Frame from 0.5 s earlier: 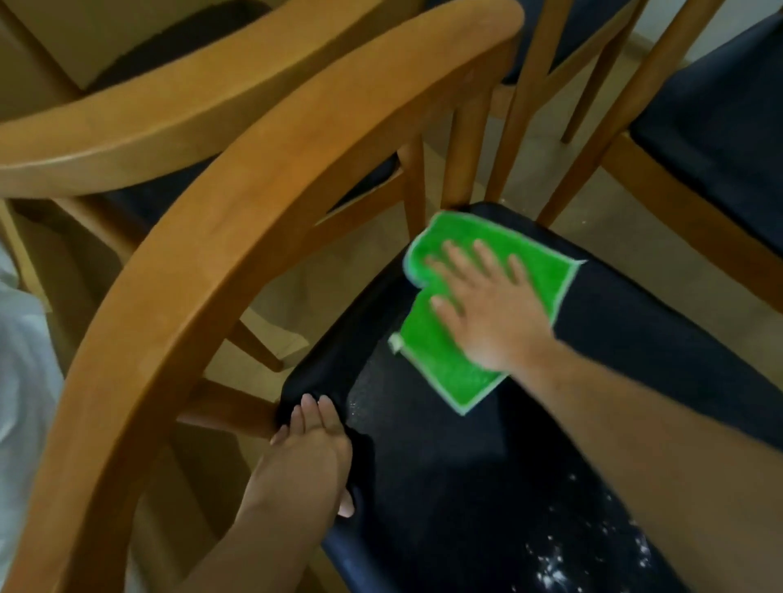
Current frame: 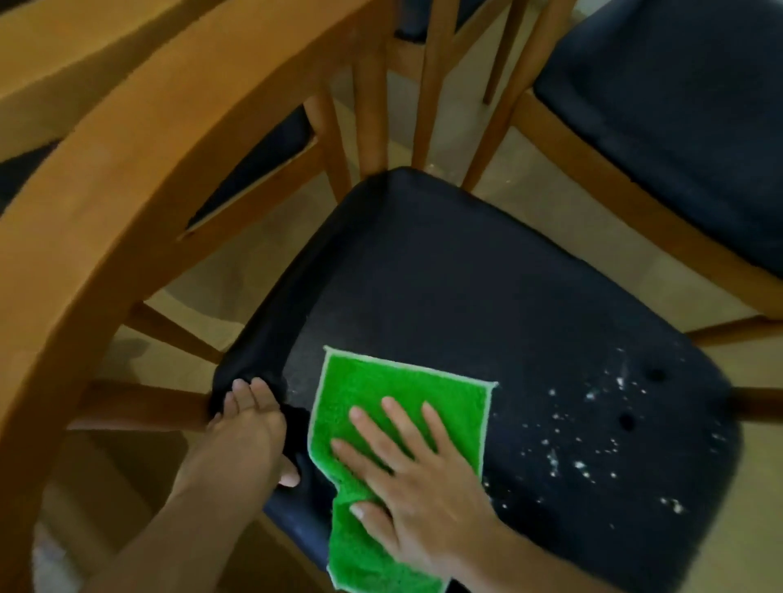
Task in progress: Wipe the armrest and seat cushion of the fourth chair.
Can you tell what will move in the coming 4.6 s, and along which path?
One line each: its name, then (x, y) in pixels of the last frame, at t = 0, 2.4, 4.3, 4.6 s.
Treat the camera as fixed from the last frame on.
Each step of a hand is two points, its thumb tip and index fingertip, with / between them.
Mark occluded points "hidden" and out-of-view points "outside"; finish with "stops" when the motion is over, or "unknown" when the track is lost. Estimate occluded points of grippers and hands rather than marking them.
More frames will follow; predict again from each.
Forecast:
green cleaning cloth: (399, 465) (424, 504) (415, 479) outside
right hand: (356, 504)/(343, 441) (397, 507)/(413, 439) (351, 536)/(358, 434) outside

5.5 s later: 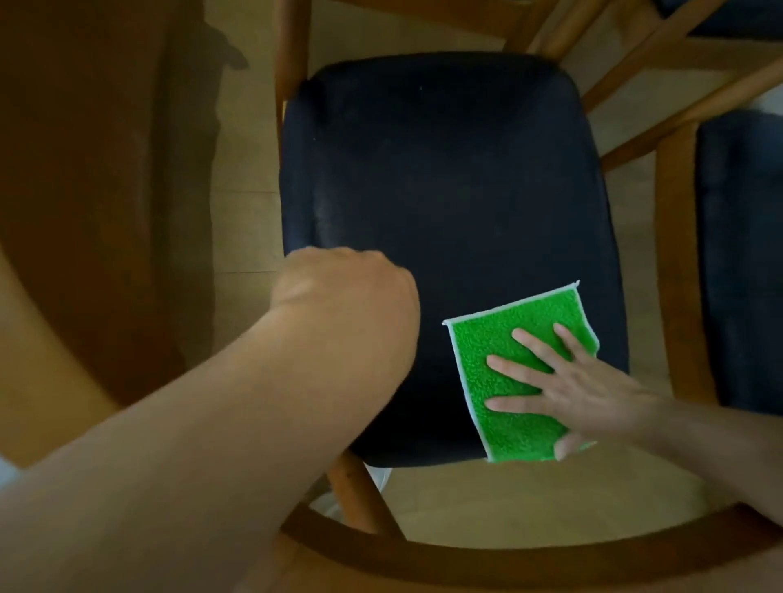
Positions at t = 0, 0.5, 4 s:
green cleaning cloth: (526, 379) (482, 373) outside
left hand: (398, 323)/(371, 312) (345, 372)/(319, 278) unknown
right hand: (580, 473)/(485, 388) (542, 463)/(447, 393) (733, 586)/outside

